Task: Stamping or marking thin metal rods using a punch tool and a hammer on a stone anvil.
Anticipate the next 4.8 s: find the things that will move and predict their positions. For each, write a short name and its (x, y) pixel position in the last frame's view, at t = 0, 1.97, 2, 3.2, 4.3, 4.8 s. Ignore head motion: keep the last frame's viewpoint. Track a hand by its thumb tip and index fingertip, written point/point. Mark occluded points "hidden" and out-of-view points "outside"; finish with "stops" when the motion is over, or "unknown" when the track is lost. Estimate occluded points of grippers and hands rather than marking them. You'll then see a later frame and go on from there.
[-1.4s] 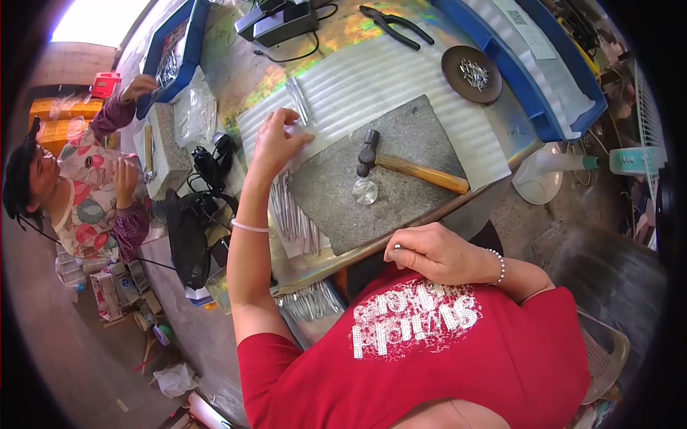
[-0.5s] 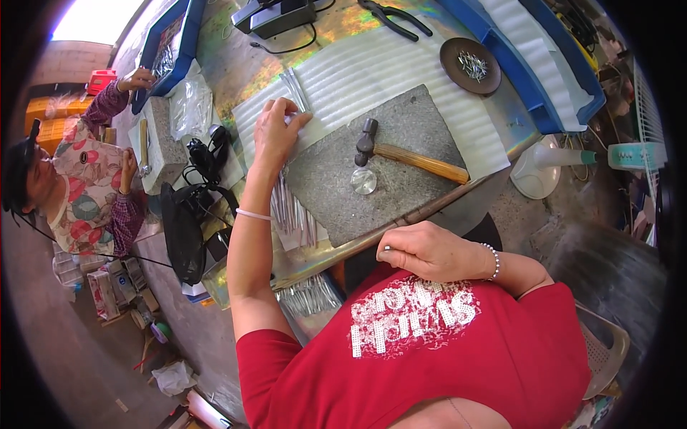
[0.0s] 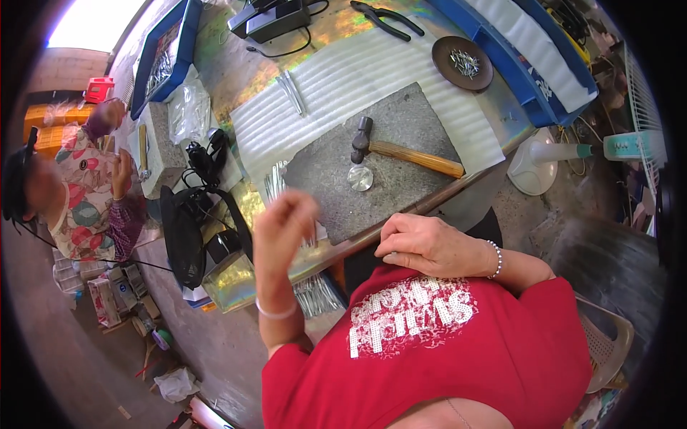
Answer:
silver metal rod with small screw: hidden (422, 246) (421, 245) (416, 265) (415, 250) (411, 244)
left hand: (311, 205)/(313, 207) (419, 250)/(421, 242) (418, 250)/(421, 242) (415, 253)/(425, 258) (409, 262)/(408, 248) (409, 260)/(405, 247)
right hand: (391, 260)/(388, 254) (425, 237)/(429, 243) (426, 237)/(429, 242) (425, 243)/(427, 248) (411, 252)/(419, 254) (408, 246)/(417, 245)

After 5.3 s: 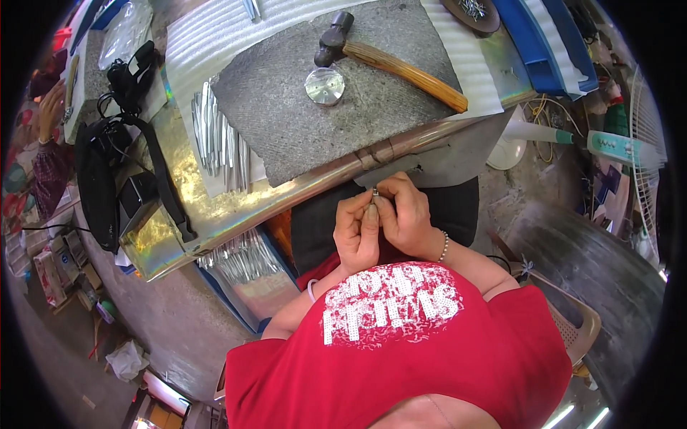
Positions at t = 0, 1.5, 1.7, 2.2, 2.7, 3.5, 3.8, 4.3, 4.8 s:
ball-peen hammer with wooden handle: (391, 64) (391, 64) (391, 64) (391, 64) (391, 64) (391, 64) (391, 64) (369, 54) (426, 73)
silver metal rod with small screw: (375, 193) (378, 197) (379, 200) (391, 188) (450, 190) (470, 50) stops
left hand: (372, 211)/(368, 193) (372, 213)/(370, 198) (380, 212)/(374, 195) (384, 209)/(387, 188) (448, 196)/(445, 150) (292, 222)/(286, 191) (257, 234)/(249, 207) (177, 155)/(172, 141) (191, 135)/(188, 113)
right hand: (375, 197)/(382, 187) (376, 200)/(381, 195) (388, 183)/(384, 194) (394, 198)/(397, 194) (468, 200)/(471, 195) (504, 79)/(486, 103) (572, 109)/(524, 153) (399, 82)/(379, 37) (426, 92)/(423, 70)

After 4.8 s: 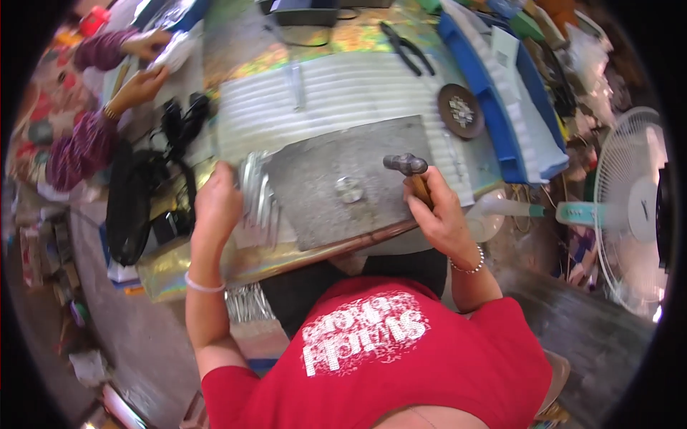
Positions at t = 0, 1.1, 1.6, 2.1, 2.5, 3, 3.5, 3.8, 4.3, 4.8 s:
ball-peen hammer with wooden handle: (416, 182) (468, 103) (483, 110) (412, 214) (399, 222) (397, 224) (383, 188) (356, 195) (400, 179) (399, 183)
tapered silver metal rod: hidden (288, 221) (273, 212) (333, 215) (333, 230) (328, 229) (297, 221) (285, 209) (303, 208) (311, 212)
left hand: (227, 189)/(228, 170) (298, 216)/(299, 204) (296, 215)/(295, 204) (343, 228)/(351, 219) (337, 237)/(343, 224) (341, 241)/(345, 227) (309, 228)/(316, 223) (314, 215)/(312, 207) (329, 208)/(334, 203) (333, 206)/(336, 204)
right hand: (415, 196)/(415, 180) (470, 111)/(473, 112) (475, 115)/(477, 117) (396, 239)/(388, 223) (377, 255)/(375, 241) (379, 250)/(375, 237) (370, 214)/(367, 179) (355, 214)/(352, 181) (394, 196)/(382, 177) (388, 203)/(382, 184)

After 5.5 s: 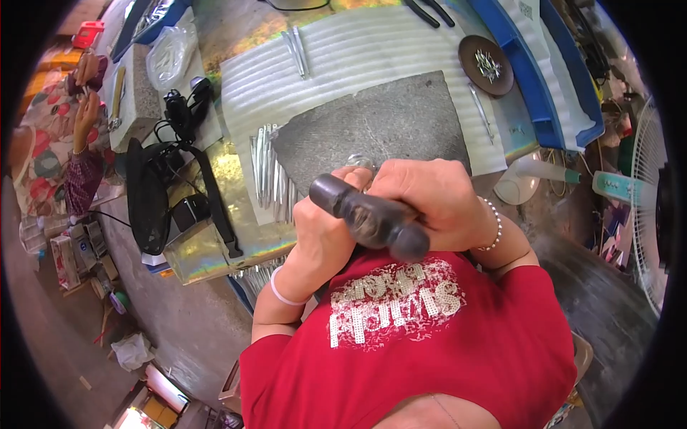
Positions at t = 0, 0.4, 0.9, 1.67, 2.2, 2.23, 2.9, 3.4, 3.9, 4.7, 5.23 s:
ball-peen hammer with wooden handle: (381, 220) (432, 186) (426, 218) (423, 225) (463, 192) (455, 173) (399, 143) stops
tapered silver metal rod: (356, 189) (375, 190) (370, 186) (370, 181) (338, 174) (316, 171) (297, 172) (351, 184) (384, 217) (369, 227) (373, 237)
left hand: (365, 197)/(367, 177) (358, 186)/(366, 177) (358, 185)/(367, 178) (359, 182)/(366, 177) (359, 183)/(357, 173) (351, 182)/(352, 174) (321, 188)/(331, 176) (369, 200)/(370, 184) (345, 217)/(354, 208) (368, 231)/(369, 227) (373, 239)/(372, 232)
right hand: (374, 236)/(373, 206) (445, 233)/(427, 171) (453, 245)/(429, 200) (454, 250)/(428, 203) (474, 218)/(467, 166) (467, 204)/(458, 154) (455, 140)/(455, 115) (463, 186)/(459, 165) (411, 194)/(410, 188) (364, 201)/(363, 198) (367, 204)/(365, 204)

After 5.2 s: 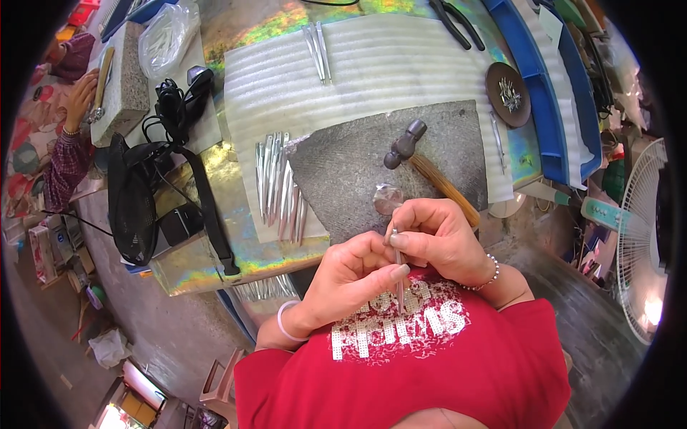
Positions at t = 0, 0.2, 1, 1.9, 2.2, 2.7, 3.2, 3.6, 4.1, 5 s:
silver metal rod with small screw: (498, 144) (498, 144) (491, 122) (437, 266) (431, 267) (429, 261) (421, 269) (425, 274) (435, 277) (417, 300)
tapered silver metal rod: (399, 270) (400, 278) (338, 287) (418, 266) (412, 270) (409, 297) (415, 275) (419, 284) (428, 290) (414, 312)
left hand: (397, 272)/(396, 264) (401, 275)/(400, 268) (331, 296)/(333, 276) (415, 273)/(411, 264) (414, 280)/(408, 270) (420, 278)/(410, 272) (429, 258)/(413, 247) (442, 269)/(420, 260) (455, 279)/(431, 270) (432, 313)/(418, 293)
right hand: (397, 238)/(393, 237) (402, 244)/(397, 244) (497, 138)/(500, 131) (433, 277)/(434, 266) (428, 279)/(430, 268) (427, 275)/(434, 268) (425, 215)/(432, 226) (439, 225)/(441, 234) (459, 235)/(458, 246) (436, 254)/(439, 263)

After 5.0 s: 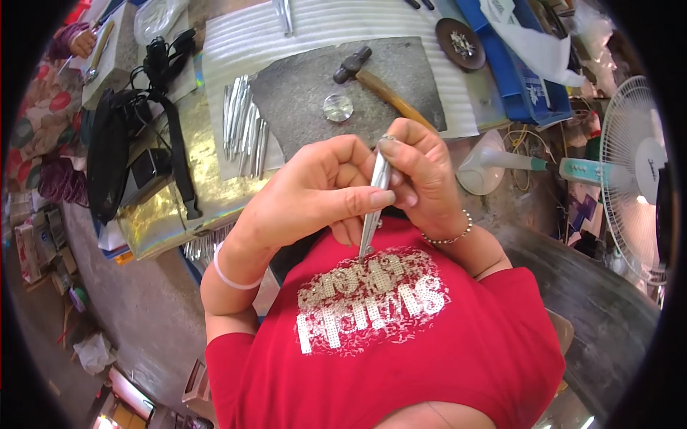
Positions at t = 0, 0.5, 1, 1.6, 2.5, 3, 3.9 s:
silver metal rod with small screw: (378, 202) (381, 196) (380, 185) (353, 202) (434, 133) (468, 105) (448, 92)
tapered silver metal rod: (371, 202) (370, 200) (369, 192) (338, 209) (329, 205) (281, 156) (284, 129)
white foam sheet with QR label: (531, 45) (531, 45) (531, 45) (531, 45) (531, 45) (531, 45) (516, 48)
left hand: (391, 194)/(375, 185) (392, 194)/(375, 183) (389, 179)/(374, 177) (336, 188)/(340, 188) (317, 180)/(326, 185) (307, 169)/(275, 141) (305, 136)/(300, 128)
right hand: (388, 140)/(394, 153) (387, 140)/(394, 155) (384, 134)/(392, 150) (328, 148)/(341, 158) unknown

